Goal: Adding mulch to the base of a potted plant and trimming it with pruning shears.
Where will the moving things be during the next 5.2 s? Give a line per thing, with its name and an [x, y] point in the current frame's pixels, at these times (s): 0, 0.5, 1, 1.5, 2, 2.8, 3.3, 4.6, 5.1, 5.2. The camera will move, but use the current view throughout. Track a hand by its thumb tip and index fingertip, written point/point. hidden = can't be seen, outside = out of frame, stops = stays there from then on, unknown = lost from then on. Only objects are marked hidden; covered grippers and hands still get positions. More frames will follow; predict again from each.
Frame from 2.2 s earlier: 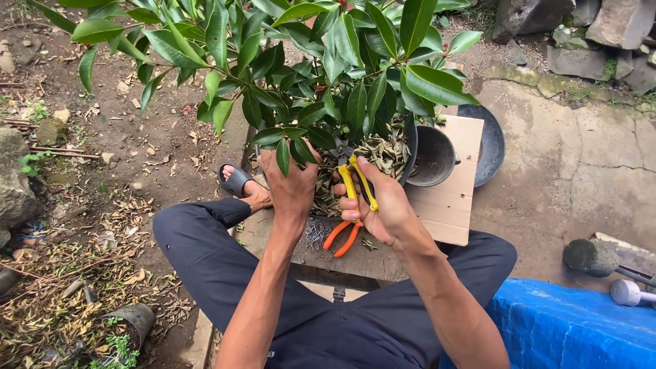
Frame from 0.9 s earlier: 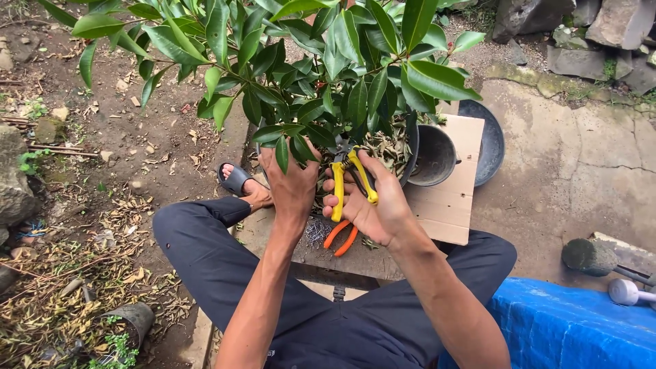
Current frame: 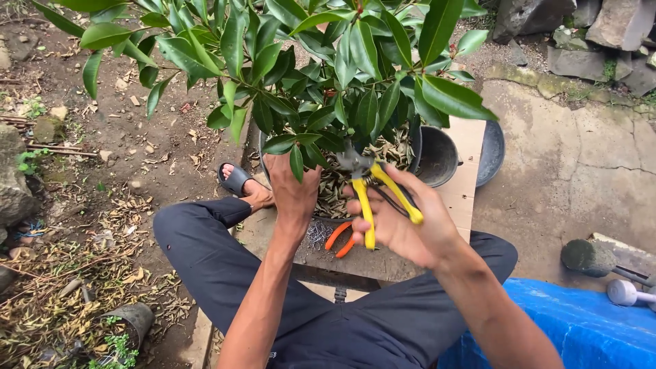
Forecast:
yellow-handled pruning shears: [371, 187] [420, 281] [384, 241] [377, 236] [379, 245] stops
left hand: [310, 163]/[303, 144] [318, 157]/[300, 149] [324, 154]/[319, 147] [324, 152]/[320, 147] [322, 155]/[331, 154] [286, 155]/[288, 156] [335, 165]/[326, 158] [351, 173]/[353, 148] [347, 167]/[347, 152] [350, 166]/[347, 153]
right hand: [387, 168]/[344, 194] [433, 305]/[395, 276] [363, 248]/[391, 244] [357, 242]/[390, 236] [384, 239]/[383, 227] [355, 165]/[351, 155] [344, 165]/[347, 160] [448, 112]/[449, 108] [358, 141]/[368, 145] [366, 140]/[371, 137]

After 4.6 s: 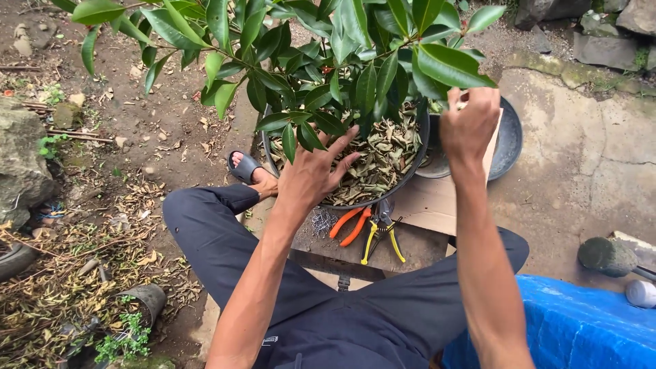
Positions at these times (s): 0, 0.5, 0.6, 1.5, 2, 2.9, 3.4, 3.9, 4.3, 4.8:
left hand: [354, 160]/[357, 135] [349, 154]/[350, 139] [352, 152]/[351, 139] [326, 167]/[315, 141] [324, 175]/[313, 145] [279, 161]/[278, 145] [284, 179]/[288, 159] [337, 147]/[330, 128] [319, 148]/[328, 134] [330, 149]/[330, 133]
right hand: [458, 98]/[460, 94] [363, 128]/[373, 132] [372, 127]/[377, 124] [356, 160]/[363, 135] [348, 185]/[366, 142] [315, 180]/[306, 167] [328, 170]/[329, 155] [337, 160]/[345, 135] [353, 147]/[354, 134] [353, 149]/[352, 140]

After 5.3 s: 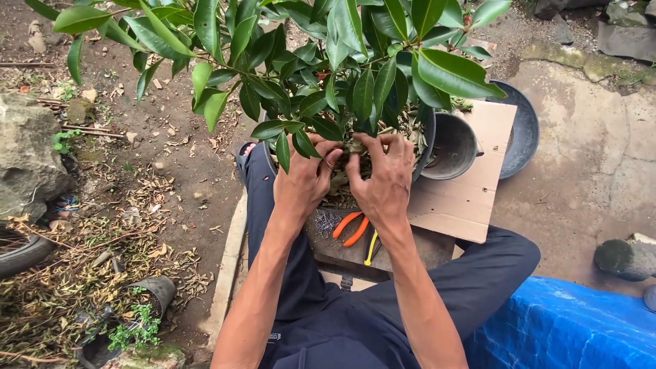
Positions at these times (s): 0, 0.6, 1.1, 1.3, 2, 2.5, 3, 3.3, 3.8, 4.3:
left hand: [336, 153]/[340, 143] [268, 147]/[270, 155] [289, 153]/[292, 151] [327, 155]/[330, 151] [344, 155]/[333, 136] [343, 156]/[335, 133] [345, 186]/[329, 146] [338, 163]/[335, 138] [335, 153]/[337, 144] [328, 155]/[320, 137]
right hand: [359, 155]/[356, 139] [354, 156]/[352, 139] [355, 152]/[363, 137] [344, 161]/[353, 150] [465, 112]/[467, 116] [363, 172]/[372, 141] [364, 169]/[379, 146] [348, 161]/[357, 137] [355, 149]/[359, 136] [341, 158]/[350, 135]

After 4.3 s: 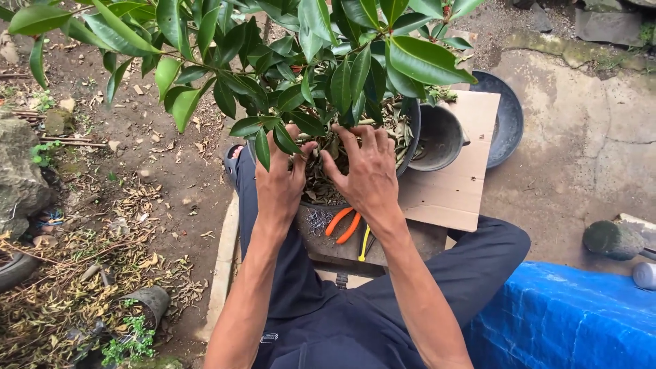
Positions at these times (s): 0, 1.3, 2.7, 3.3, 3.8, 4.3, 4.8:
left hand: [313, 151]/[304, 133] [325, 156]/[315, 131] [300, 149]/[304, 129] [314, 150]/[311, 135] [311, 153]/[311, 137] [314, 171]/[323, 124] [317, 152]/[319, 135]
right hand: [327, 153]/[335, 130] [338, 150]/[343, 134] [326, 150]/[329, 142] [339, 139]/[336, 128] [342, 140]/[341, 137] [339, 144]/[335, 139] [376, 144]/[369, 136]

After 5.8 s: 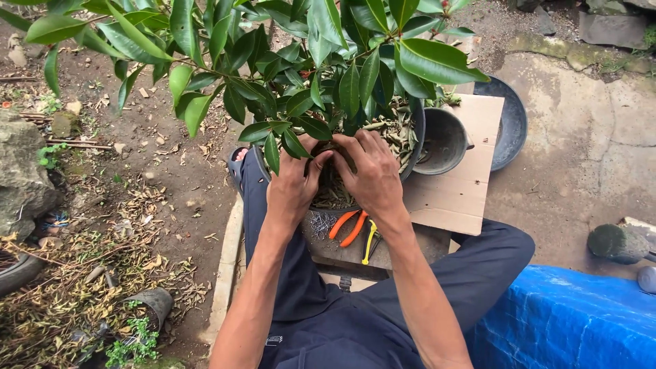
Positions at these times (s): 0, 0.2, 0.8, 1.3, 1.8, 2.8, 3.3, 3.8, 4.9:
left hand: [329, 158]/[323, 137] [318, 159]/[316, 139] [321, 151]/[336, 128] [323, 177]/[317, 147] [329, 155]/[327, 141] [316, 144]/[300, 128] [320, 144]/[296, 134] [335, 167]/[332, 140] [335, 166]/[332, 145]
right hand: [334, 153]/[333, 138] [350, 147]/[341, 135] [344, 155]/[339, 141] [340, 156]/[337, 141] [342, 153]/[346, 141] [345, 158]/[335, 148] [347, 154]/[340, 144] [355, 153]/[351, 137] [352, 151]/[350, 133]

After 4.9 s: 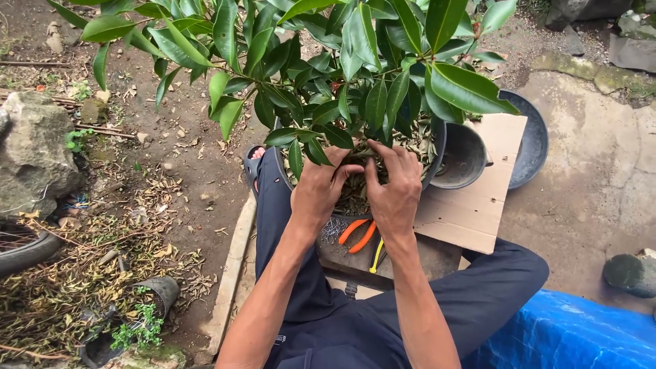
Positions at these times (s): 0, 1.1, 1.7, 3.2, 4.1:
left hand: [353, 172]/[352, 151] [349, 163]/[347, 147] [358, 165]/[355, 147] [347, 166]/[345, 146] [332, 168]/[343, 144]
right hand: [372, 159]/[372, 141] [369, 157]/[369, 140] [384, 156]/[374, 146] [352, 180]/[363, 143] [369, 158]/[369, 142]

